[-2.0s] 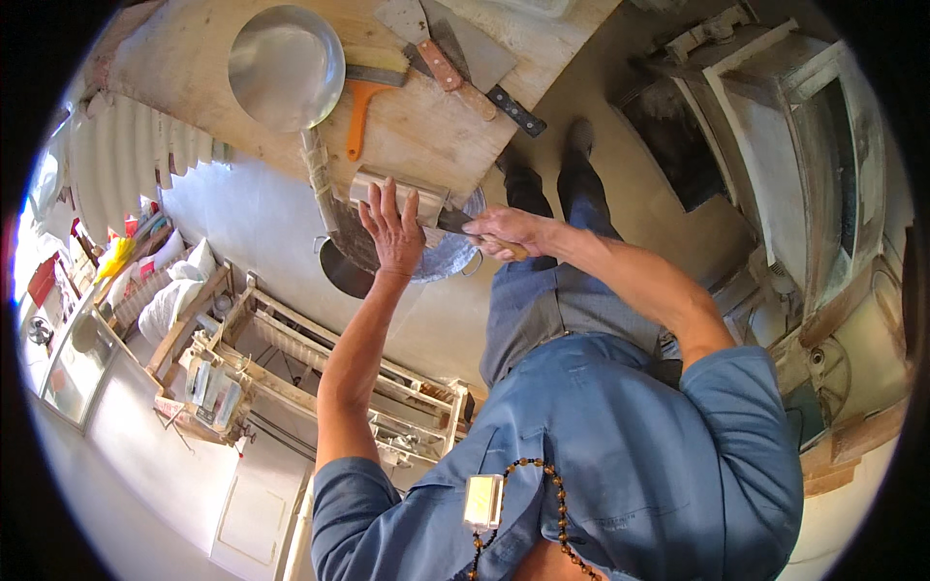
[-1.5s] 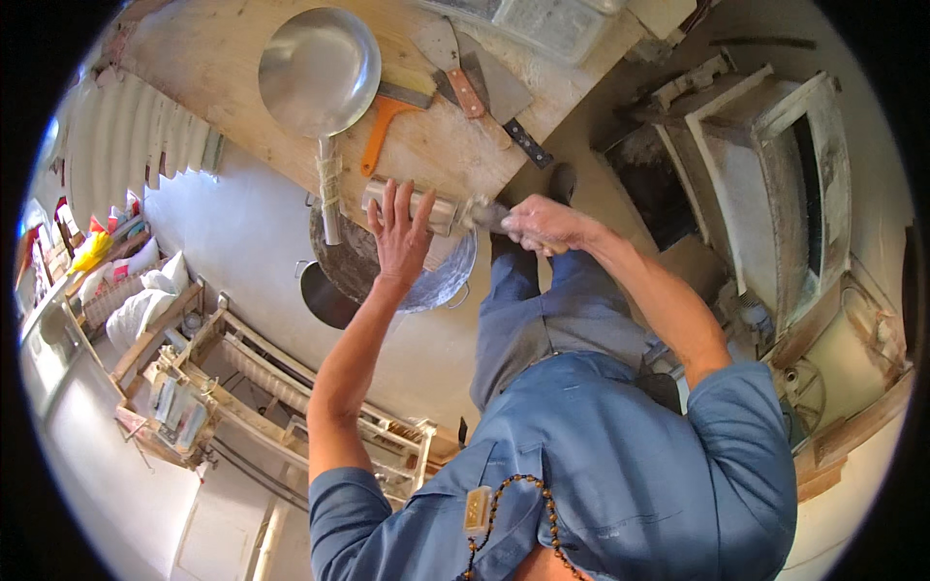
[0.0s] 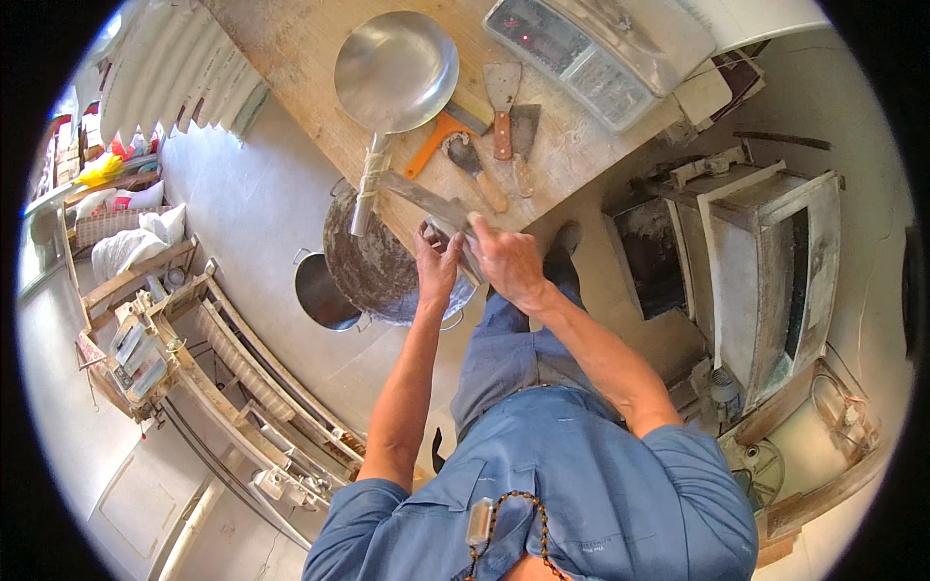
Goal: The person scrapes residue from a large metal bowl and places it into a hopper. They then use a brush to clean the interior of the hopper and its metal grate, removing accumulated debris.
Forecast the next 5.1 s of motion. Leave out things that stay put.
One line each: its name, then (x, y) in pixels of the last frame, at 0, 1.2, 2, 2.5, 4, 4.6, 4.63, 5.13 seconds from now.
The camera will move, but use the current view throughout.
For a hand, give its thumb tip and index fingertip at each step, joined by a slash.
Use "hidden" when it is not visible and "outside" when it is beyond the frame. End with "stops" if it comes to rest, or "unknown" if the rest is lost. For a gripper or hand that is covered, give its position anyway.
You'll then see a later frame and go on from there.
cleaver with black handle: (436, 206) (469, 206) (486, 217) (449, 214) (474, 224) (471, 222) (473, 222) (453, 227)
left hand: (459, 235)/(430, 222) (452, 238)/(431, 219) (471, 230)/(450, 217) (447, 245)/(431, 236) (447, 243)/(430, 225) (456, 234)/(444, 228) (460, 232)/(446, 227) (436, 248)/(419, 245)
right hand: (479, 246)/(480, 224) (498, 240)/(506, 244) (509, 256)/(515, 260) (479, 247)/(482, 245) (499, 256)/(505, 259) (498, 260)/(506, 265) (499, 261)/(506, 265) (466, 251)/(472, 252)

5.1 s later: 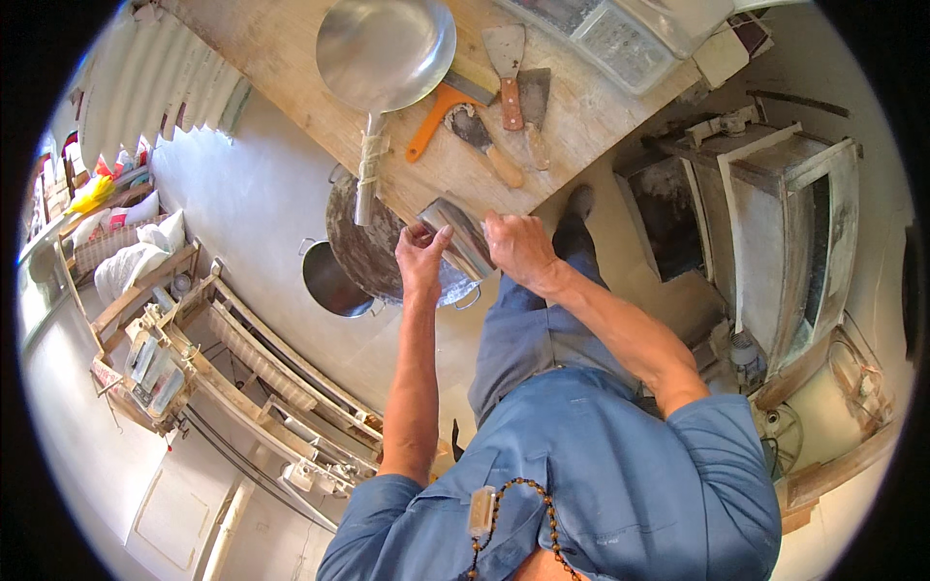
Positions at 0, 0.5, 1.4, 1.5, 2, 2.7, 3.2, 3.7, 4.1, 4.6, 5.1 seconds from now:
steel cylindrical cup: (458, 240) (458, 237) (461, 235) (464, 232) (450, 240) (453, 247) (427, 210) outside outside outside outside
cleaver with black handle: (465, 208) (459, 200) (468, 203) (472, 202) (412, 222) (462, 229) (518, 121) (531, 102) stops
left hand: (448, 229)/(429, 227) (446, 236)/(433, 228) (440, 237)/(439, 229) (446, 235)/(443, 228) (439, 244)/(429, 243) (432, 253)/(429, 248) (437, 209)/(397, 180) outside outside (761, 50)/(765, 44) (852, 106)/(842, 106)
right hand: (481, 231)/(488, 232) (492, 232)/(501, 235) (503, 232)/(513, 237) (505, 236)/(516, 240) (470, 242)/(474, 241) (498, 253)/(508, 255) (530, 154)/(540, 168) (739, 167)/(739, 172) (795, 274)/(794, 275) stops

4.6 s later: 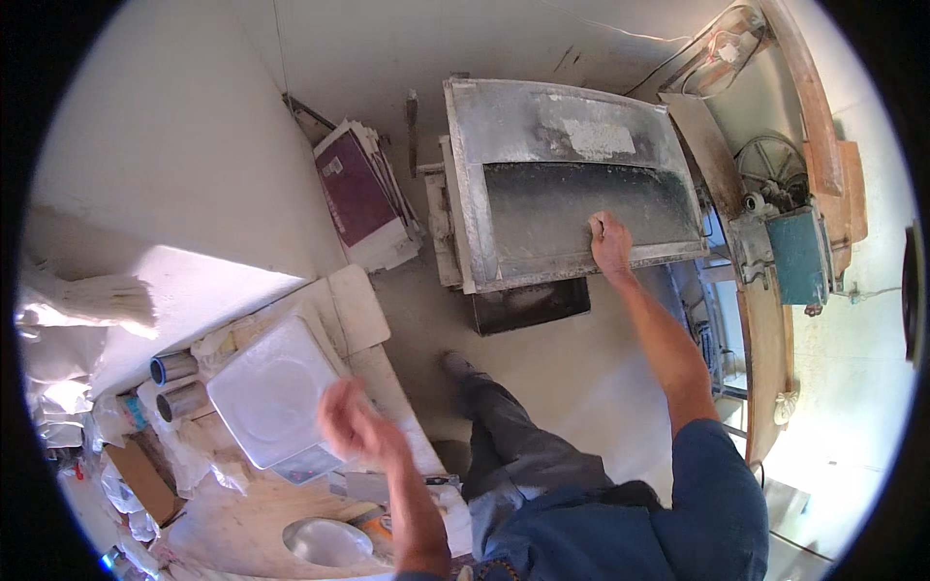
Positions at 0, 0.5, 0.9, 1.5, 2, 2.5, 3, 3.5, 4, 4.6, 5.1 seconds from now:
left hand: (339, 398)/(331, 385) (406, 79)/(412, 86) (413, 250)/(422, 253) (479, 360)/(478, 360) (481, 468)/(483, 469) (532, 472)/(535, 467) (565, 315)/(559, 305) (611, 231)/(601, 221) (610, 240)/(600, 231) (616, 242)/(608, 234) (621, 228)/(612, 230)
right hand: (595, 221)/(598, 221) (591, 222)/(595, 226) (594, 225)/(595, 227) (589, 228)/(590, 225) (603, 240)/(605, 248) (721, 177)/(722, 156) (653, 216)/(656, 189) (707, 169)/(705, 187) (723, 58)/(710, 59) (704, 64)/(701, 64) (703, 102)/(699, 102)

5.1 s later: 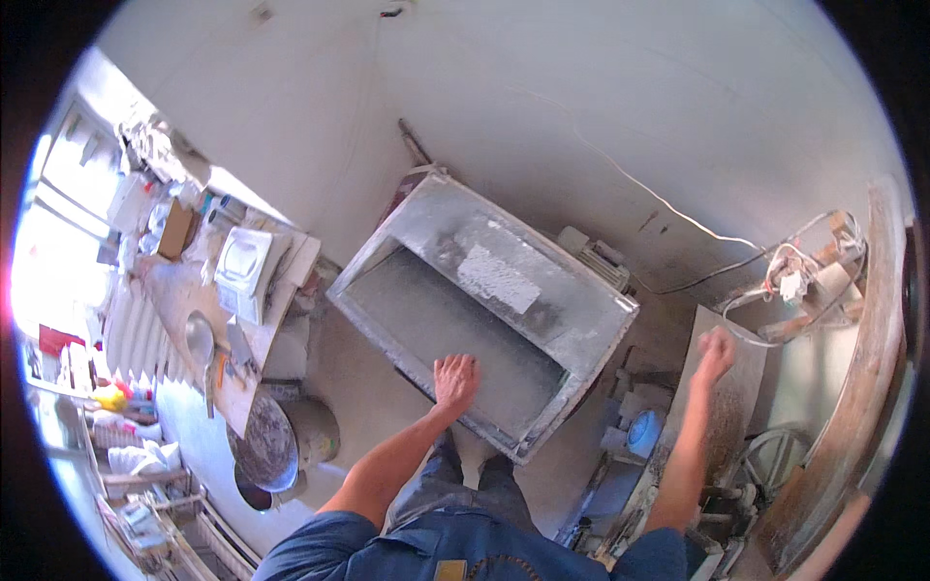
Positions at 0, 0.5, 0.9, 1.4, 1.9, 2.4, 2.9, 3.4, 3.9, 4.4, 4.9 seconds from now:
brush with orange handle: (222, 360) (222, 360) (222, 360) (222, 360) (222, 360) (222, 360) (222, 360) (222, 360) (215, 360) (363, 299) (382, 263)
hinged metal hopper lid: (480, 305) (480, 305) (486, 297) (474, 286) (523, 228) (557, 144) (545, 141) stops
left hand: (477, 365)/(472, 362) (454, 367)/(458, 361) (343, 424)/(348, 424) (351, 454)/(357, 453) (376, 464)/(382, 460) (365, 468)/(371, 464) (271, 418)/(271, 412) (232, 367)/(223, 363) (224, 375)/(224, 372) (331, 362)/(338, 352) (315, 343)/(321, 340)
right hand: (718, 333)/(714, 331) (546, 406)/(552, 416) (539, 423)/(535, 437) (592, 406)/(587, 423) (737, 274)/(708, 273) (776, 192)/(760, 194) (728, 236)/(729, 229) (514, 375)/(520, 373) (325, 377)/(333, 376) (345, 315)/(358, 327) (387, 277)/(391, 258)

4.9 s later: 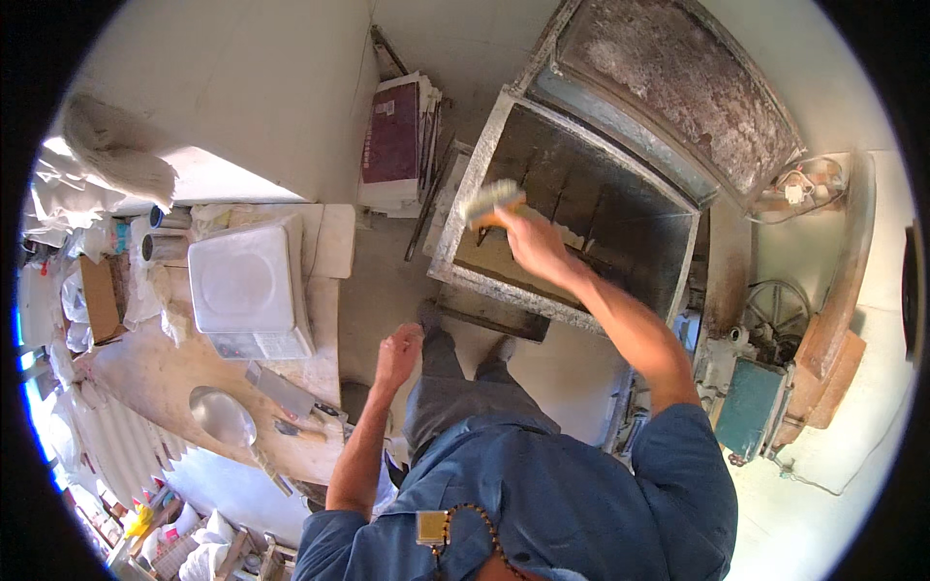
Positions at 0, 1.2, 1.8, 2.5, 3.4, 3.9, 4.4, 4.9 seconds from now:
brush with orange handle: (493, 212) (662, 331) (622, 270) (659, 329) (549, 181) (494, 139) (464, 275) (524, 235)
left hand: (417, 338)/(418, 330) (408, 226)/(402, 217) (433, 168)/(418, 174) (420, 166)/(405, 170) (438, 175)/(418, 173) (442, 176)/(429, 180) stops
right hand: (511, 229)/(501, 204) (674, 323)/(669, 320) (644, 287)/(634, 275) (660, 347)/(660, 335) (557, 210)/(557, 189) (496, 174)/(495, 161) (491, 278)/(474, 270) (533, 258)/(526, 261)

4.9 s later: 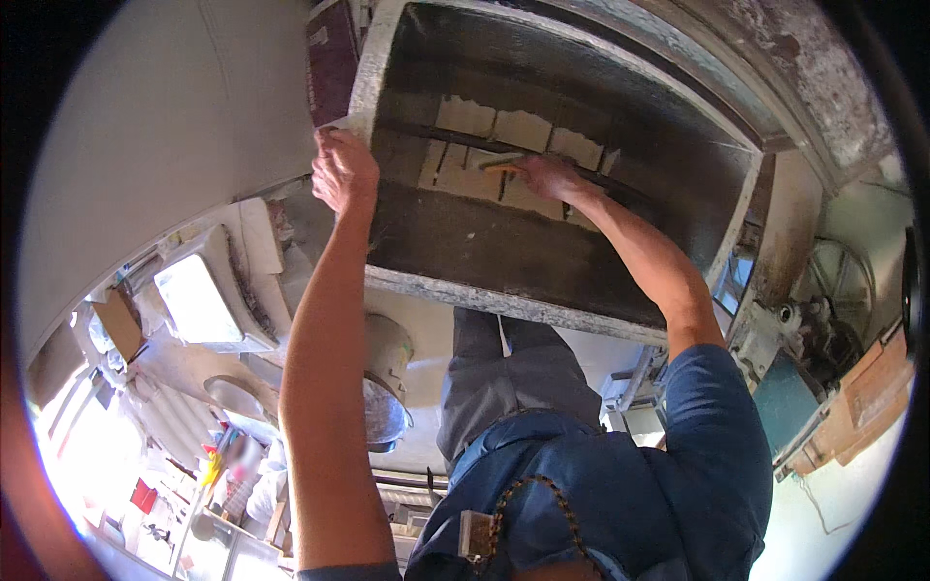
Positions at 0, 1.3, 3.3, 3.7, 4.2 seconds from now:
brush with orange handle: (503, 164) (465, 180) (483, 185) (467, 371) (561, 437)
left hand: (335, 132)/(330, 142) (336, 130)/(329, 138) (336, 133)/(328, 142) (315, 125)/(304, 120) (303, 74)/(297, 77)
right hand: (517, 194)/(510, 196) (487, 187)/(475, 184) (486, 224)/(500, 240) (500, 380)/(504, 369) (567, 445)/(563, 443)

